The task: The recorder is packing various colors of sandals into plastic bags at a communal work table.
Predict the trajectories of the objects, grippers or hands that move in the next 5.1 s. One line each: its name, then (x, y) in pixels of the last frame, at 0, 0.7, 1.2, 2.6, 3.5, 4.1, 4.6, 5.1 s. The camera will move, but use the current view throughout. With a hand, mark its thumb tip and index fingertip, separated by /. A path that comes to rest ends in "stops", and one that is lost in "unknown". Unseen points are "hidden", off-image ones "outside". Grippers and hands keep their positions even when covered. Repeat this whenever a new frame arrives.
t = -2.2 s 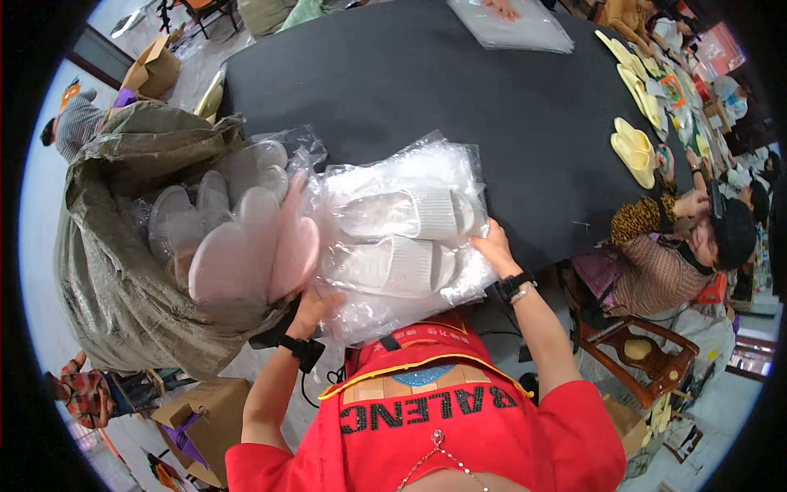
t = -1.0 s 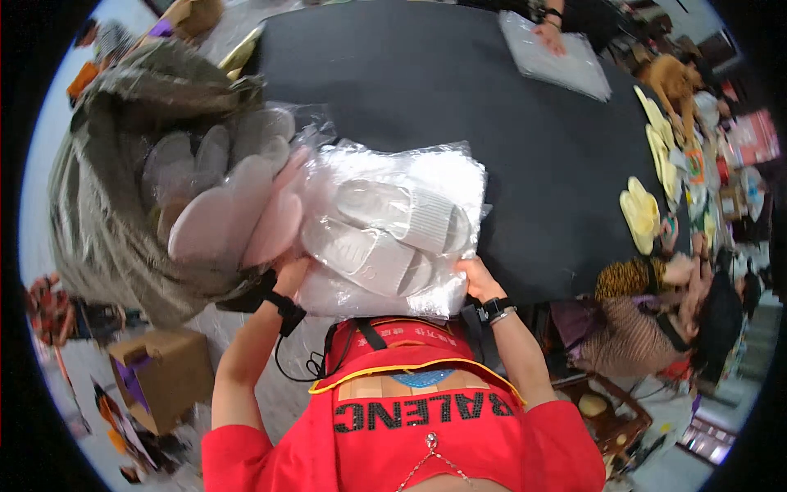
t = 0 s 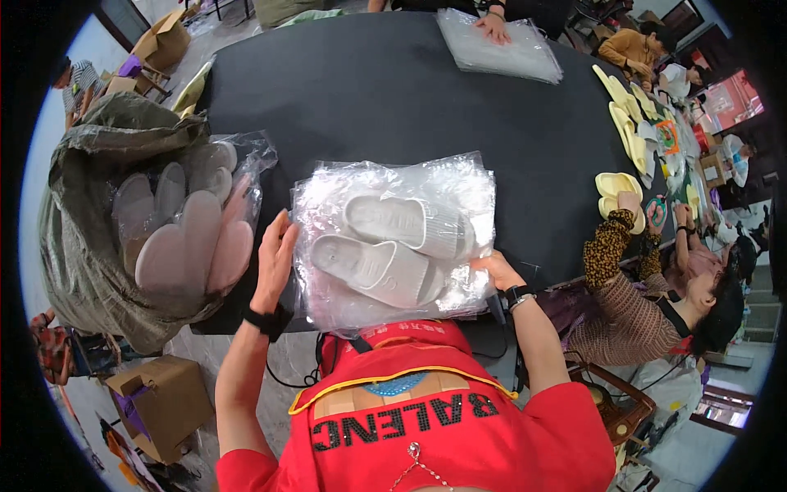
pair of white sandals: (393, 250) (394, 255) (401, 244) (410, 232) (363, 231) (395, 220) (365, 236) (341, 240)
stack of clear plastic bags: (396, 244) (400, 227) stops
clear plastic bag: (393, 252) (374, 244) (370, 233) (387, 226) (401, 229) (410, 218) (407, 220) (407, 210)
left hand: (293, 230)/(283, 213) (327, 293)/(349, 271) (346, 216)/(346, 182) (405, 239)/(413, 229) (349, 239)/(353, 229) (387, 231)/(395, 218) (353, 245)/(359, 235) (331, 247)/(331, 240)
right hand: (470, 262)/(466, 254) (469, 228)/(488, 213) (473, 195)/(471, 194) (475, 245)/(471, 247) (497, 267)/(498, 260) (494, 271)/(497, 260) (505, 273)/(504, 266) (430, 234)/(438, 198)

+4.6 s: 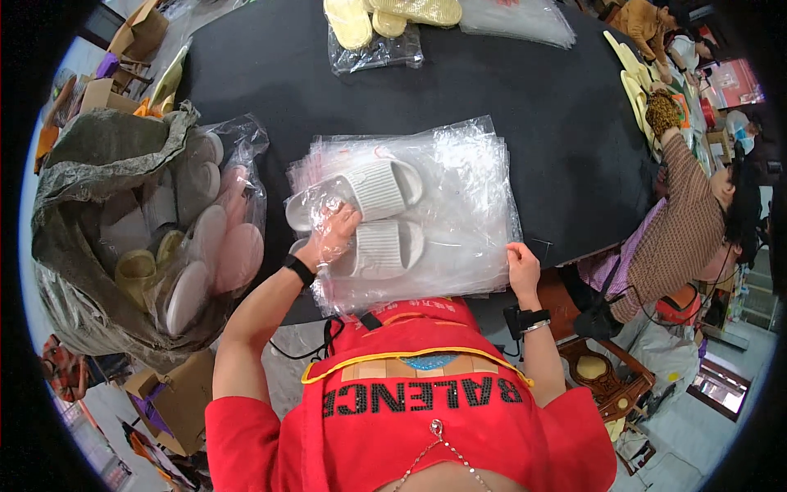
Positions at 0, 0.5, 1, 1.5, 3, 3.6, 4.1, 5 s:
pair of white sandals: (363, 221) (338, 228) (236, 173) (529, 238) (416, 177) (342, 166) (422, 205) (573, 123)
left hand: (351, 232)/(356, 221) (328, 237)/(327, 229) (224, 191)/(218, 170) (502, 268)/(512, 259) (410, 196)/(416, 175) (320, 189)/(324, 176) (397, 213)/(406, 197) (372, 264)/(365, 234)
right hand: (512, 254)/(511, 247) (433, 215)/(441, 175) (425, 218)/(435, 174) (367, 244)/(363, 205) (428, 257)/(439, 219) (435, 240)/(450, 202) (452, 214)/(453, 196) (431, 250)/(425, 233)

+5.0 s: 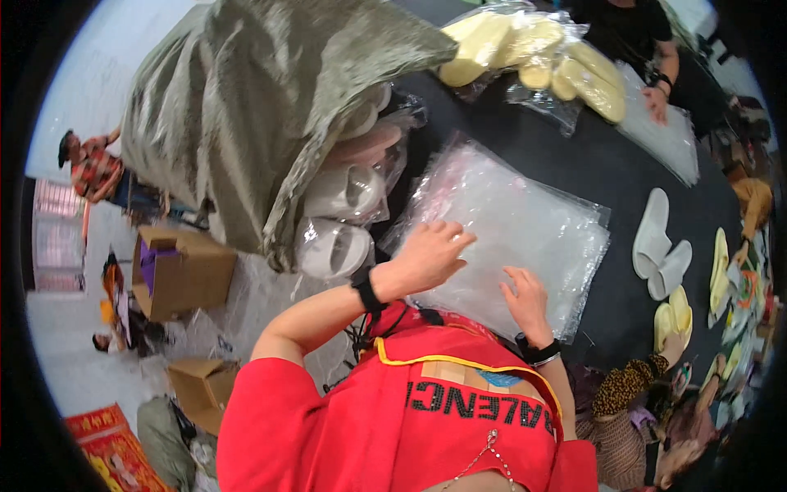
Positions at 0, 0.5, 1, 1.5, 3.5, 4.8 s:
pair of white sandals: (338, 221) (337, 224) (346, 221) (366, 194) (520, 238) (488, 241)
clear plastic bag: (341, 221) (340, 227) (350, 223) (362, 193) (496, 238) (502, 254)
left hand: (460, 266)/(470, 240) (369, 226)/(363, 188) (331, 213)/(318, 208) (316, 179)/(325, 173) (504, 241)/(514, 238) (462, 244)/(474, 238)
right hand: (504, 287)/(507, 272) (487, 288)/(491, 271) (477, 289)/(482, 272) (459, 299)/(472, 275) (557, 290)/(552, 294) (563, 314)/(557, 315)

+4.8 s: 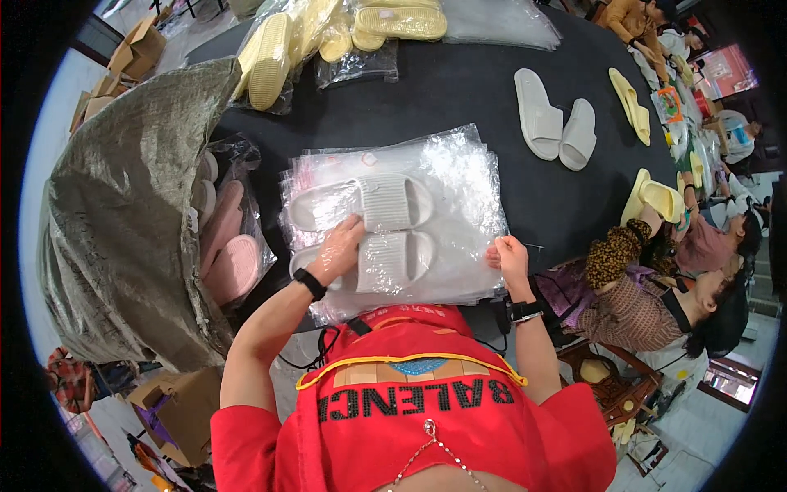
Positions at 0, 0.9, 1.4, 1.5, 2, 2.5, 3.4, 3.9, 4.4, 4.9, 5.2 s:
pair of white sandals: (366, 231) (411, 210) (329, 166) (352, 178) (324, 184) (430, 209) (579, 89) stops
pair of pink sandals: (229, 246) (229, 246) (229, 246) (229, 246) (229, 246) (229, 246) (229, 246) (229, 246) (214, 221) (235, 215) (235, 220)
clear plastic bag: (236, 244) (236, 244) (236, 244) (236, 244) (236, 244) (236, 244) (236, 244) (236, 244) (216, 211) (239, 208) (237, 213)
left hand: (357, 243)/(363, 229) (393, 222)/(405, 208) (322, 168)/(323, 154) (344, 189)/(346, 172) (314, 200)/(317, 186) (413, 213)/(423, 207) (362, 238)/(364, 219) (274, 268)/(237, 242) (217, 224)/(217, 212) (257, 204)/(256, 187) (257, 224)/(258, 193)
right hand: (497, 239)/(492, 243) (480, 243)/(478, 242) (481, 246)/(491, 232) (471, 253)/(486, 233) (441, 279)/(453, 239) (482, 232)/(485, 200) (425, 252)/(424, 230) (416, 269)/(413, 251) (405, 266)/(403, 250) stops

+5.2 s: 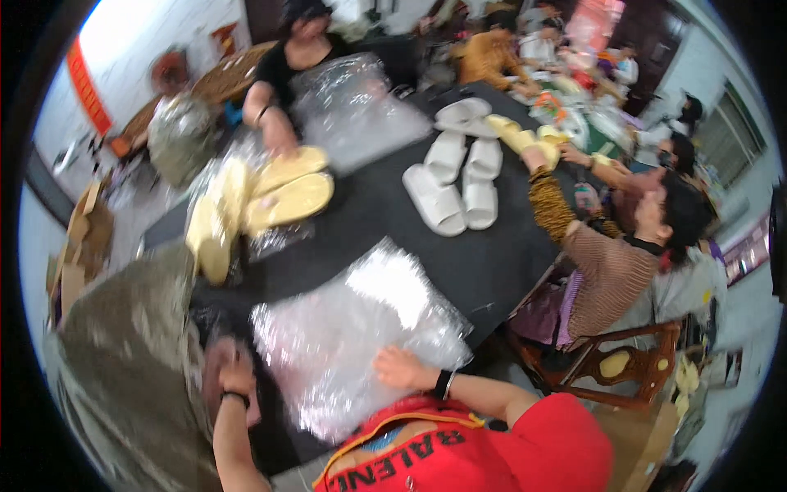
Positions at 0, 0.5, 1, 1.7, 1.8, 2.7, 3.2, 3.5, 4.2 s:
pair of pink sandals: (229, 375) (235, 386) (226, 386) (314, 363) (323, 348) (336, 329) (340, 330) (346, 327) (348, 352)
clear plastic bag: (229, 369) (240, 381) (229, 383) (307, 351) (320, 344) (328, 333) (329, 329) (334, 329) (357, 344)
left hand: (249, 376)/(241, 349) (256, 365)/(251, 363) (222, 372)/(212, 359) (277, 314)/(269, 275) (269, 323)/(267, 297) (329, 335)/(317, 317) (339, 334)/(339, 321) (357, 336)/(354, 327) (345, 362)/(351, 351)
right hand: (384, 377)/(379, 366) (396, 373)/(387, 359) (392, 373)/(382, 358) (393, 333)/(391, 321) (407, 332)/(407, 331) (390, 332)/(391, 315) (396, 334)/(395, 319) (399, 342)/(396, 329) (427, 329)/(429, 332)

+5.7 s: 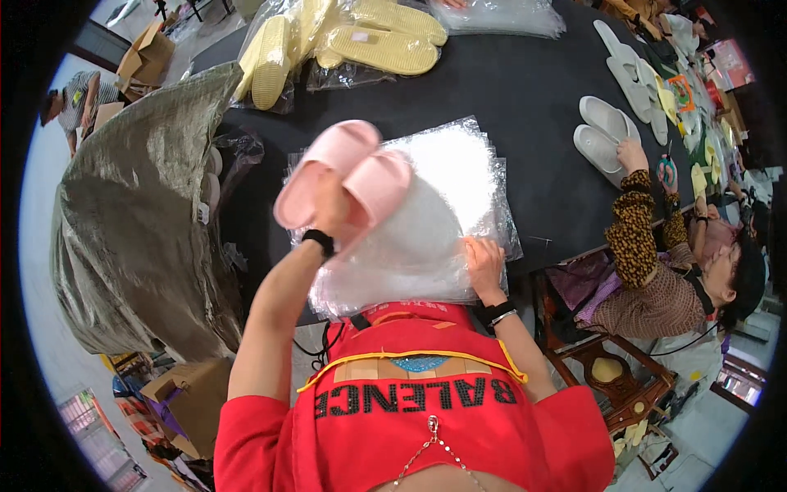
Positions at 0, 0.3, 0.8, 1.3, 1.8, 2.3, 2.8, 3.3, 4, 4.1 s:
pair of pink sandals: (348, 184) (342, 159) (344, 175) (354, 228) (423, 211) (571, 86) (561, 84) stops
left hand: (341, 188)/(343, 182) (333, 175)/(337, 163) (339, 174)/(343, 169) (344, 239)/(351, 224) (402, 235)/(415, 219) (363, 236)/(367, 212) (304, 180)/(279, 168) (340, 167)/(323, 135) (399, 176)/(381, 153) (393, 178)/(378, 156)
right hand: (469, 245)/(469, 241) (440, 260)/(442, 237) (428, 282)/(426, 247) (425, 278)/(438, 226) (456, 227)/(452, 204) (570, 125)/(587, 111) (495, 199)/(511, 188) (494, 181)/(511, 179) (477, 207)/(499, 184) (472, 207)/(495, 182)

